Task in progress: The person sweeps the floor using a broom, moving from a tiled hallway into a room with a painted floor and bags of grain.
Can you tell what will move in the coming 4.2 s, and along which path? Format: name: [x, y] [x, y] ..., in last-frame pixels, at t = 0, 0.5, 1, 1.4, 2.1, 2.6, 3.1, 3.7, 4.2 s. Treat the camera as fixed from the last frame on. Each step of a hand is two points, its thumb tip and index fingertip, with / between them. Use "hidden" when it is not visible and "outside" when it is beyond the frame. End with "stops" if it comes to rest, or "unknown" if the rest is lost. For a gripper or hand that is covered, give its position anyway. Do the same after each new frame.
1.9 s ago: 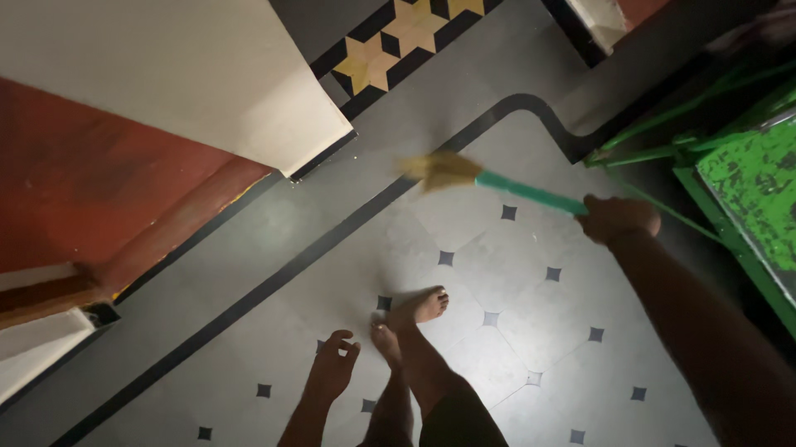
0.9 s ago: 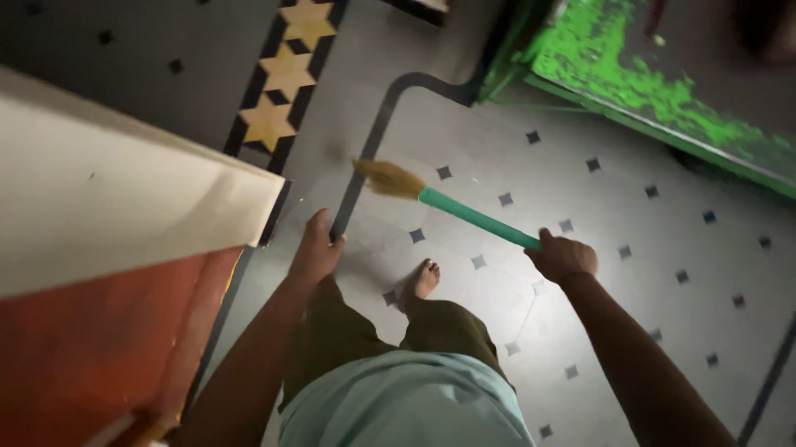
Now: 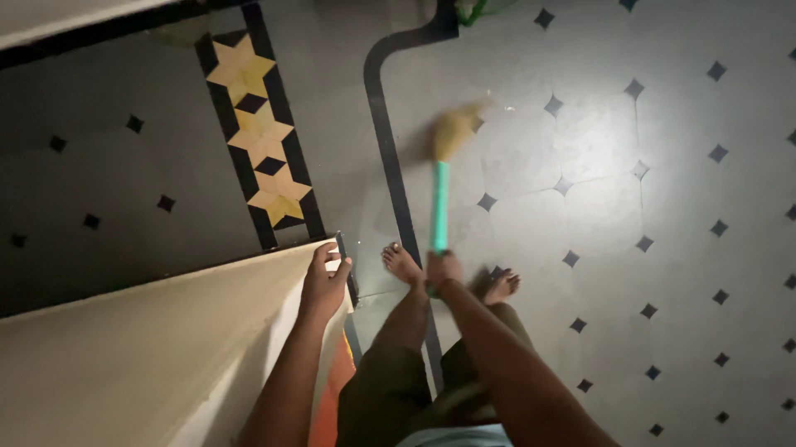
grass broom with teal handle: [442, 192] [482, 202] [373, 218] [459, 213] [371, 220] [504, 228] [417, 154] [357, 119] [433, 62]
left hand: [350, 261]/[334, 245] [356, 261]/[345, 246] [326, 247]/[315, 236] [345, 241]/[334, 229] [332, 225]/[321, 216] [348, 238]/[338, 227] [341, 238]/[329, 228] [338, 213]/[325, 206] [360, 160]/[347, 155]
right hand: [429, 252]/[438, 258] [475, 280]/[480, 282] [372, 278]/[380, 262] [462, 303]/[471, 301] [375, 287]/[381, 294] [486, 282]/[487, 284] [444, 232]/[451, 230] [408, 168]/[418, 167] [456, 123]/[465, 129]

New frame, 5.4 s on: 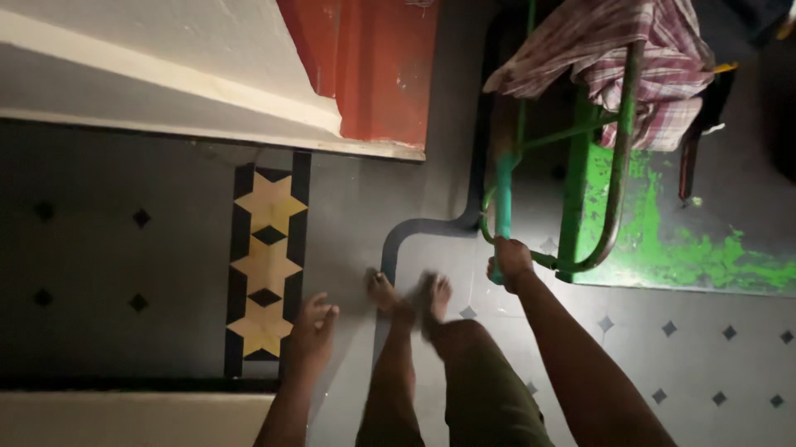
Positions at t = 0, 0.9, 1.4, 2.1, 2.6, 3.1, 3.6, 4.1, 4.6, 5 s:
grass broom with teal handle: [504, 184] [490, 105] [490, 67] [481, 29] [480, 178] [558, 228] [488, 246] [509, 304] [425, 307] [478, 347]
left hand: [339, 310]/[325, 298] [369, 279]/[355, 275] [421, 204]/[408, 199] [421, 194]/[408, 191] [434, 255]/[417, 245] [383, 393]/[368, 381] [431, 387]/[417, 372] [394, 429]/[376, 409] outside/[359, 440] outside
right hand: [494, 242]/[492, 248] [482, 171]/[483, 166] [488, 109]/[488, 116] [516, 95]/[518, 89] [526, 219]/[529, 225] [630, 278]/[636, 280] [514, 290]/[522, 294] [567, 373]/[563, 361] [459, 373]/[468, 366] [549, 434]/[560, 429]

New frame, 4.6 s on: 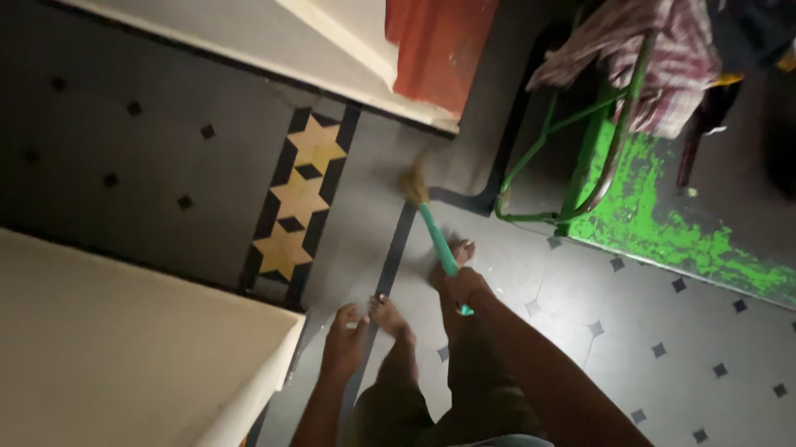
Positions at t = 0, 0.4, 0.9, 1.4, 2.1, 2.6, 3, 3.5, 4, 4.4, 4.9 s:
grass broom with teal handle: [433, 228] [473, 251] [463, 276] [458, 338] outside [463, 405] outside [492, 435] outside [495, 393] [455, 436]
left hand: [365, 320]/[355, 308] [355, 337]/[348, 324] [371, 367]/[357, 356] outside outside outside outside outside outside outside outside
right hand: [449, 288]/[459, 288] [517, 332]/[528, 335] [527, 343]/[538, 336] [546, 362]/[557, 346] outside [523, 412]/[529, 395] outside/[556, 442] [552, 443]/[555, 424] outside/[555, 441] [563, 404]/[560, 384] [513, 428]/[510, 409]

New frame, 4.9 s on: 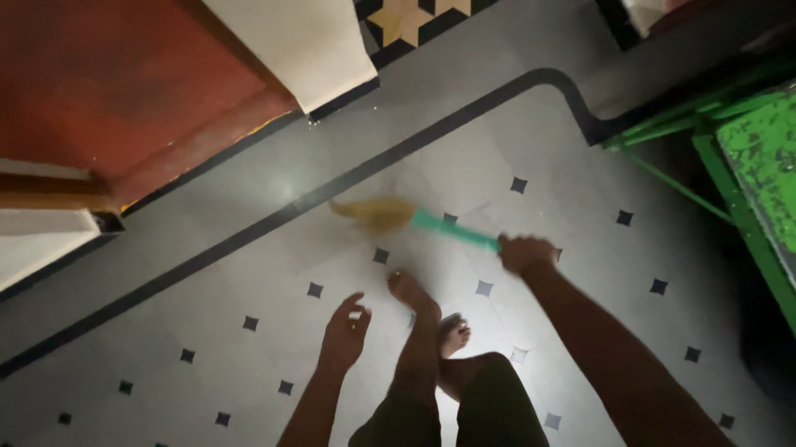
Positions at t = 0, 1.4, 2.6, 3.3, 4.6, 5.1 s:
grass broom with teal handle: [438, 225] [520, 325] [457, 242] [392, 396] [369, 350] [331, 270]
left hand: [369, 310]/[361, 293] [388, 357]/[387, 333] [359, 255]/[362, 233] [381, 318]/[394, 295] [232, 208]/[250, 191] [239, 212]/[257, 194]
right hand: [499, 252]/[506, 242] [469, 379]/[471, 380] [408, 307]/[410, 311] [340, 378]/[339, 382] [279, 355]/[282, 363] [282, 282]/[288, 292]

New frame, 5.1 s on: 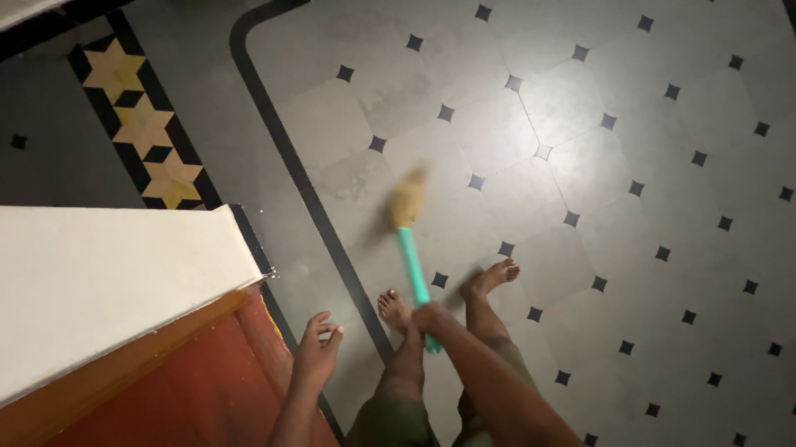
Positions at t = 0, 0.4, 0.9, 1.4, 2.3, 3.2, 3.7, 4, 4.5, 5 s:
grass broom with teal handle: [410, 256] [489, 198] [423, 186] [537, 138] [479, 48] outside outside outside [358, 68] [391, 216]
left hand: [341, 330]/[326, 314] [326, 325]/[313, 310] [356, 289]/[342, 277] [369, 239]/[358, 232] [330, 165]/[320, 166] [360, 114]/[349, 121] [398, 59]/[386, 67] [398, 80]/[386, 87] [423, 239]/[406, 244] [453, 327]/[436, 341]
right hand: [418, 303]/[429, 298] [492, 290]/[494, 283] [459, 248]/[463, 247] [534, 214]/[530, 207] [487, 100]/[495, 105] [456, 19]/[460, 28] [453, 7]/[456, 11] [496, 6]/[503, 9] [427, 89]/[432, 94] [458, 197]/[470, 192]

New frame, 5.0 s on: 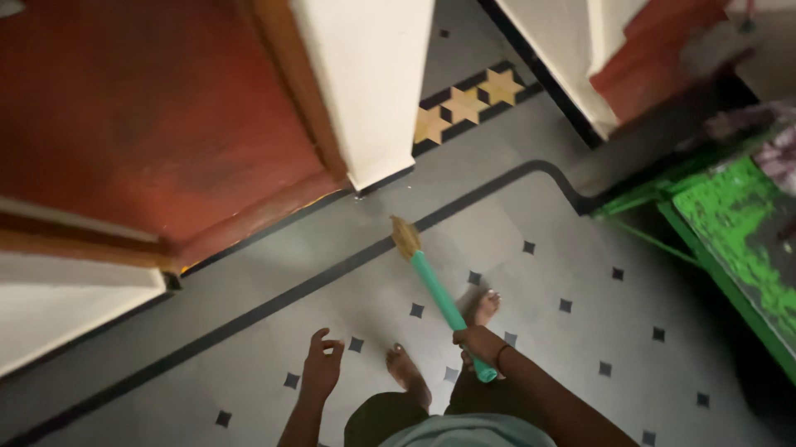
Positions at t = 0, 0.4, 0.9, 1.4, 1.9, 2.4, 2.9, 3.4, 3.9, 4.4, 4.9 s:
grass broom with teal handle: [433, 284] [382, 281] [316, 275] [225, 265] [193, 168] [152, 89] [130, 49] [112, 8] outside outside outside
left hand: [342, 344]/[327, 331] [321, 360]/[310, 352] [264, 372]/[255, 371] [164, 369]/[164, 365] [92, 257]/[96, 255] [90, 199]/[87, 200] [55, 136]/[55, 139] [23, 89]/[25, 95] [1, 46]/[3, 52] outside outside
right hand: [454, 337]/[458, 348] [421, 326]/[427, 332] [359, 302]/[375, 307] [264, 287]/[279, 295] [228, 203]/[241, 212] [189, 121]/[200, 128] [158, 74]/[171, 83] [138, 26]/[153, 37] outside outside outside

